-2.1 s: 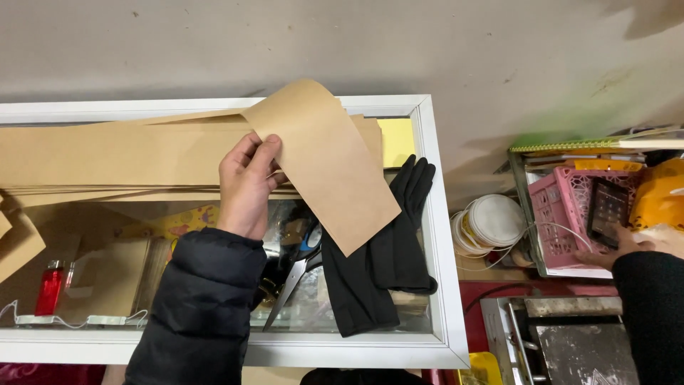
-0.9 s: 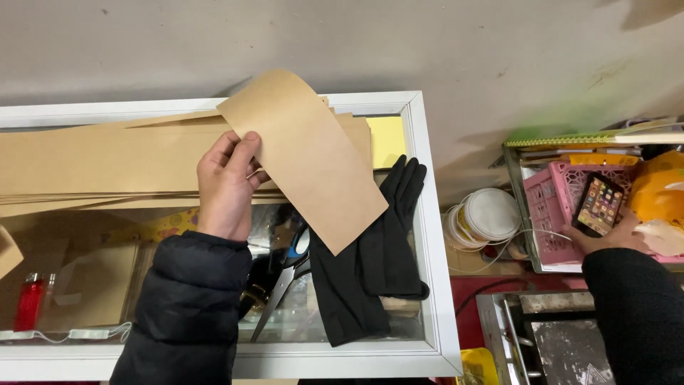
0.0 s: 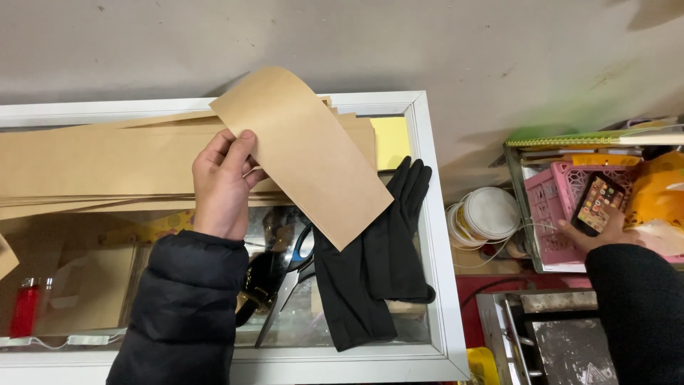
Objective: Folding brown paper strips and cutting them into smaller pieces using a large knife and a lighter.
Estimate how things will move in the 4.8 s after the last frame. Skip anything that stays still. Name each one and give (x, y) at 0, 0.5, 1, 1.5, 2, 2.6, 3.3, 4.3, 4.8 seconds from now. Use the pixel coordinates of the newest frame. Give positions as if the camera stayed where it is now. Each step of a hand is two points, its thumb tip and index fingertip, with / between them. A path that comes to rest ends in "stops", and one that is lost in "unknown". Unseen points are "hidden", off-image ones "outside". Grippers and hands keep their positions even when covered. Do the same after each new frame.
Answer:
brown paper strip: (308, 153) (293, 158) (235, 146) (258, 165) (247, 172) (263, 294) (38, 381) outside outside
left hand: (250, 133)/(251, 144) (226, 140)/(220, 161) (188, 173)/(182, 190) (188, 174)/(179, 194) (186, 196)/(172, 207) (213, 352)/(227, 342) outside outside outside
right hand: (559, 223)/(609, 211) (592, 214)/(634, 217) (577, 235)/(618, 227) (569, 235)/(605, 227) (608, 202)/(654, 202) (310, 309)/(302, 307) outside unknown

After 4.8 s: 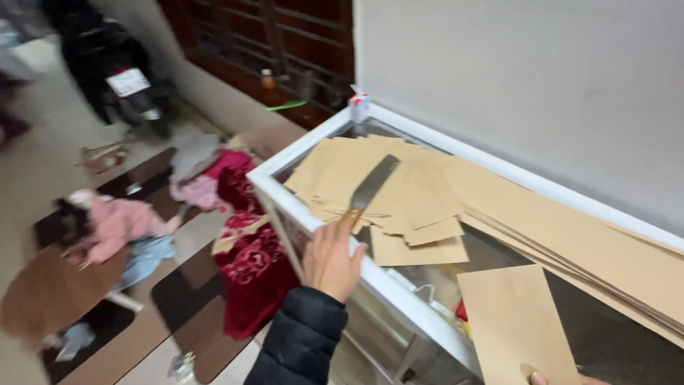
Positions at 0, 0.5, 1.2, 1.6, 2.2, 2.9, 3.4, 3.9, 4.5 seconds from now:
large knife with wooden handle: (364, 192) (361, 194) (459, 299) (464, 310) (456, 310) (467, 314) (505, 324) (517, 335) (496, 341)
brown paper strip: (463, 334) (545, 352) outside outside outside outside outside outside outside
left hand: (365, 248)/(352, 218) (344, 229)/(338, 195) (410, 316)/(406, 288) (414, 326)/(412, 298) (407, 326)/(404, 297) (429, 332)/(422, 303) (473, 336)/(463, 305) (483, 350)/(474, 315) (441, 350)/(438, 318)

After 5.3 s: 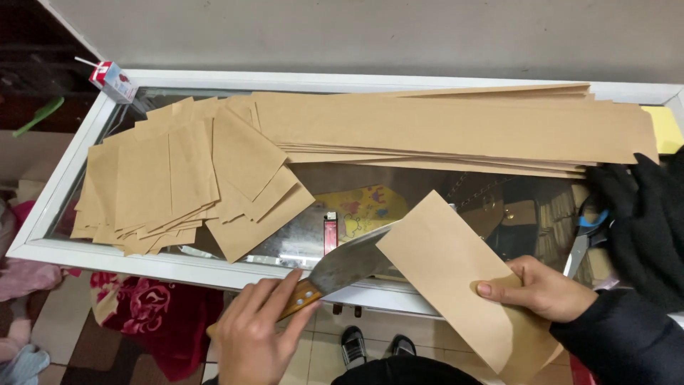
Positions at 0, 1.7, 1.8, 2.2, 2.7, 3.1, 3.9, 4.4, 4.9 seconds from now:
large knife with wooden handle: (347, 264) (309, 172) stops
brown paper strip: (460, 278) (564, 311) (568, 312) (563, 292) (637, 266) (656, 244) outside outside (667, 284)
brown paper strip: hidden hidden hidden hidden hidden hidden (500, 197) (592, 249) (592, 249)
right hand: (480, 291)/(481, 307) (590, 339)/(568, 313) (592, 342)/(570, 316) (615, 331)/(594, 293) outside outside outside outside outside

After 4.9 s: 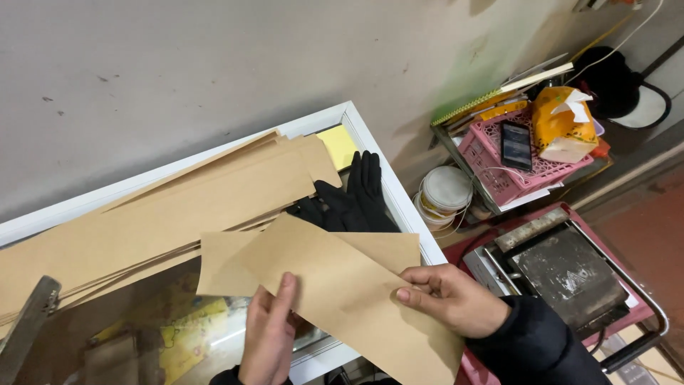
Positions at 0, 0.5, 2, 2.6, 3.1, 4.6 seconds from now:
brown paper strip: (353, 299) (296, 276) (219, 343) (226, 337) (225, 342) (230, 344)
left hand: (287, 276)/(280, 269) (219, 277)/(214, 264) outside/(232, 344) (234, 379)/(222, 335) (171, 378)/(161, 340) (173, 379)/(170, 339)
right hand: (398, 295)/(394, 305) (422, 297)/(417, 297) (279, 313)/(282, 328) (280, 317)/(290, 328) (281, 317)/(295, 327) (286, 318)/(296, 327)

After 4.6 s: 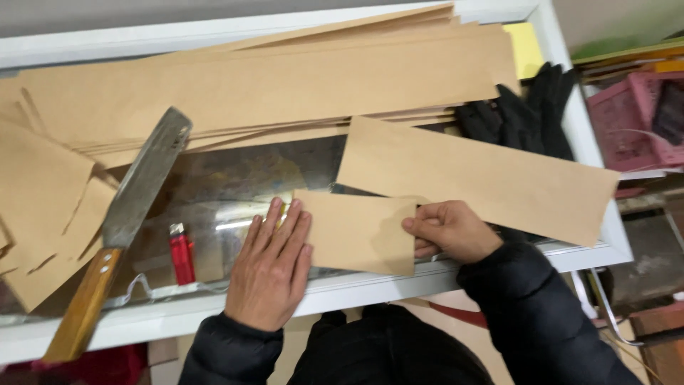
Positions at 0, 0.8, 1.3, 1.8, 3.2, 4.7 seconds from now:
brown paper strip: (355, 232) (348, 226) (354, 213) (363, 218) (356, 221) (346, 230)
left hand: (309, 250)/(308, 212) (309, 248)/(301, 201) (295, 237)/(288, 192) (299, 226)/(297, 180) (299, 249)/(288, 197) (304, 219)/(291, 182)
right hand: (404, 223)/(413, 234) (405, 206)/(408, 211) (303, 245)/(307, 220) (309, 251)/(306, 218) (297, 233)/(293, 198) (332, 236)/(320, 198)

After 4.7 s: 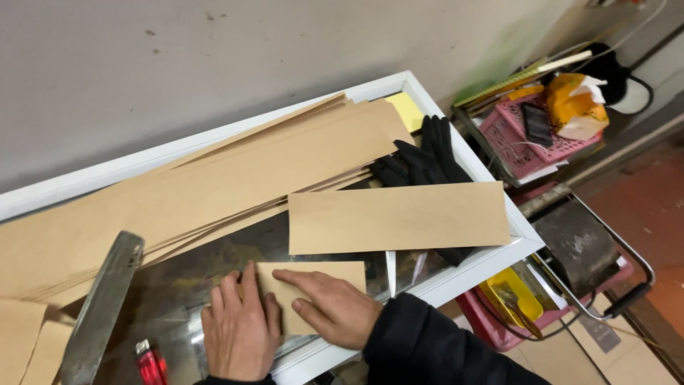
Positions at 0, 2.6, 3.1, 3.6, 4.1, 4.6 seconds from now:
brown paper strip: (310, 294) hidden hidden hidden (282, 287) (282, 304)
right hand: (295, 304)/(277, 272) (517, 167)/(535, 141) (524, 155)/(548, 132) (522, 149)/(544, 136) (531, 147)/(556, 125) (537, 130)/(526, 128)

